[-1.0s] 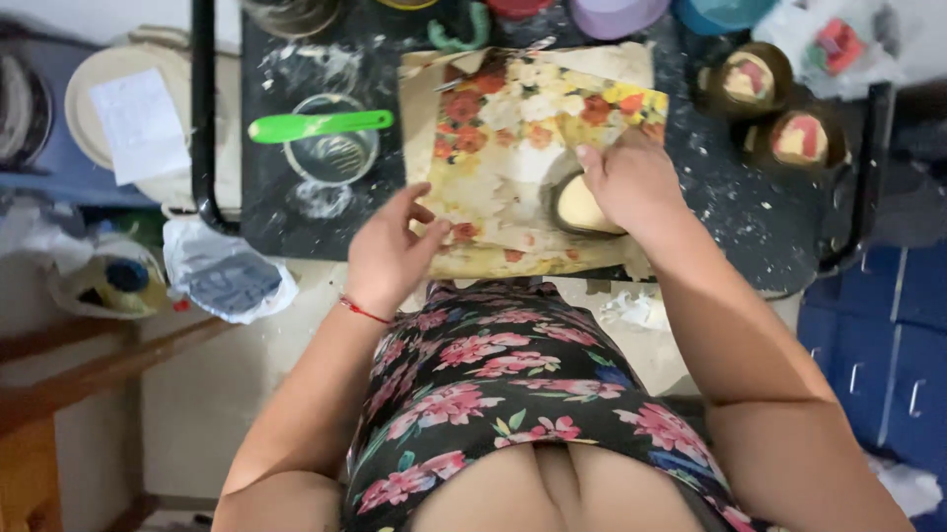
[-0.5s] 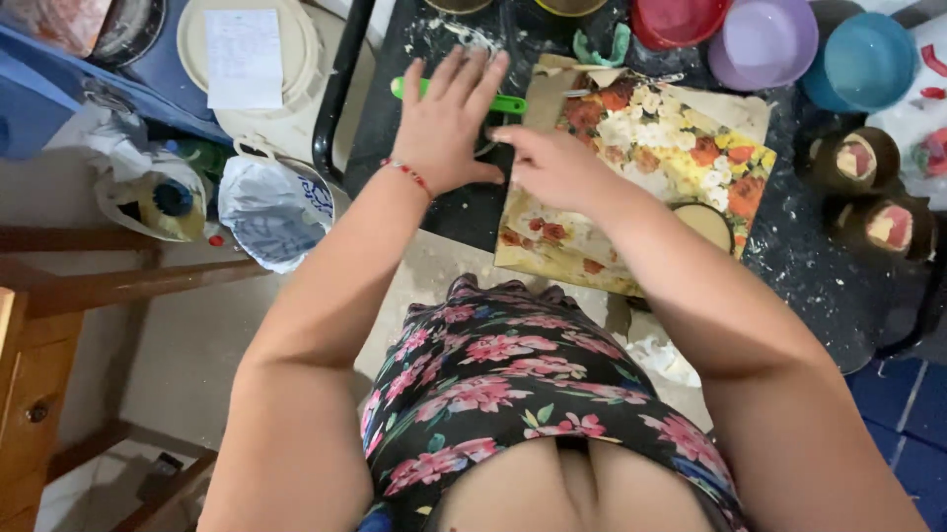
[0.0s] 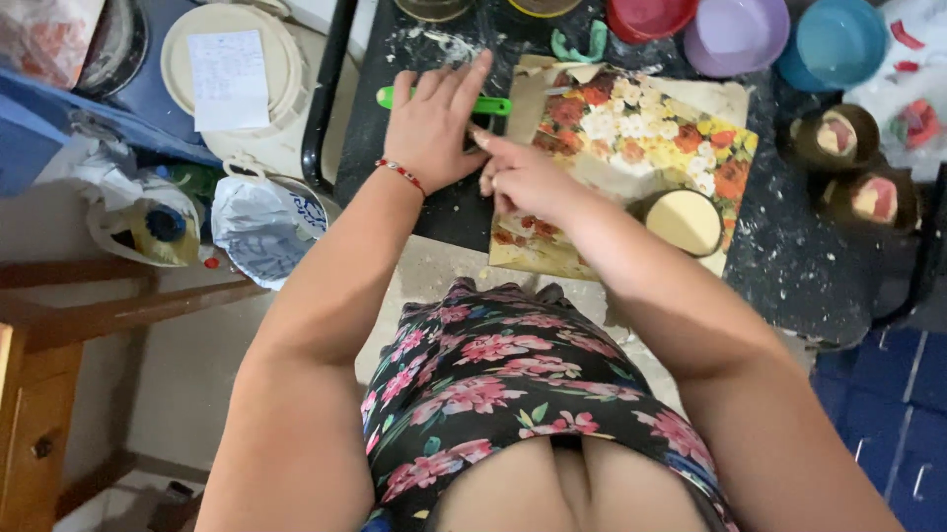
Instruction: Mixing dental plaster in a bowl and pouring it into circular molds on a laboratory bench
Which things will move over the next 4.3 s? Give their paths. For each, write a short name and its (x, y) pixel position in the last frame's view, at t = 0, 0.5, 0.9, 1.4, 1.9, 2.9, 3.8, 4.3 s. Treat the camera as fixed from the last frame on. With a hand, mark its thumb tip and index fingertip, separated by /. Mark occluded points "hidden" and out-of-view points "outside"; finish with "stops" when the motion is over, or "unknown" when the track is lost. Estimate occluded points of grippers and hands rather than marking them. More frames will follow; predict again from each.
round metal mold filled with smooth cream plaster: (681, 225) (681, 225) (655, 221) (784, 309) outside outside hidden hidden
left hand: (489, 153)/(484, 53) (504, 196)/(503, 93) (571, 303)/(563, 240) (627, 366)/(608, 299) (668, 463)/(655, 401) outside outside outside
right hand: (496, 182)/(472, 129) (669, 241)/(711, 127) (653, 263)/(642, 173) (768, 339)/(774, 253) outside outside outside (862, 295)/(900, 305)

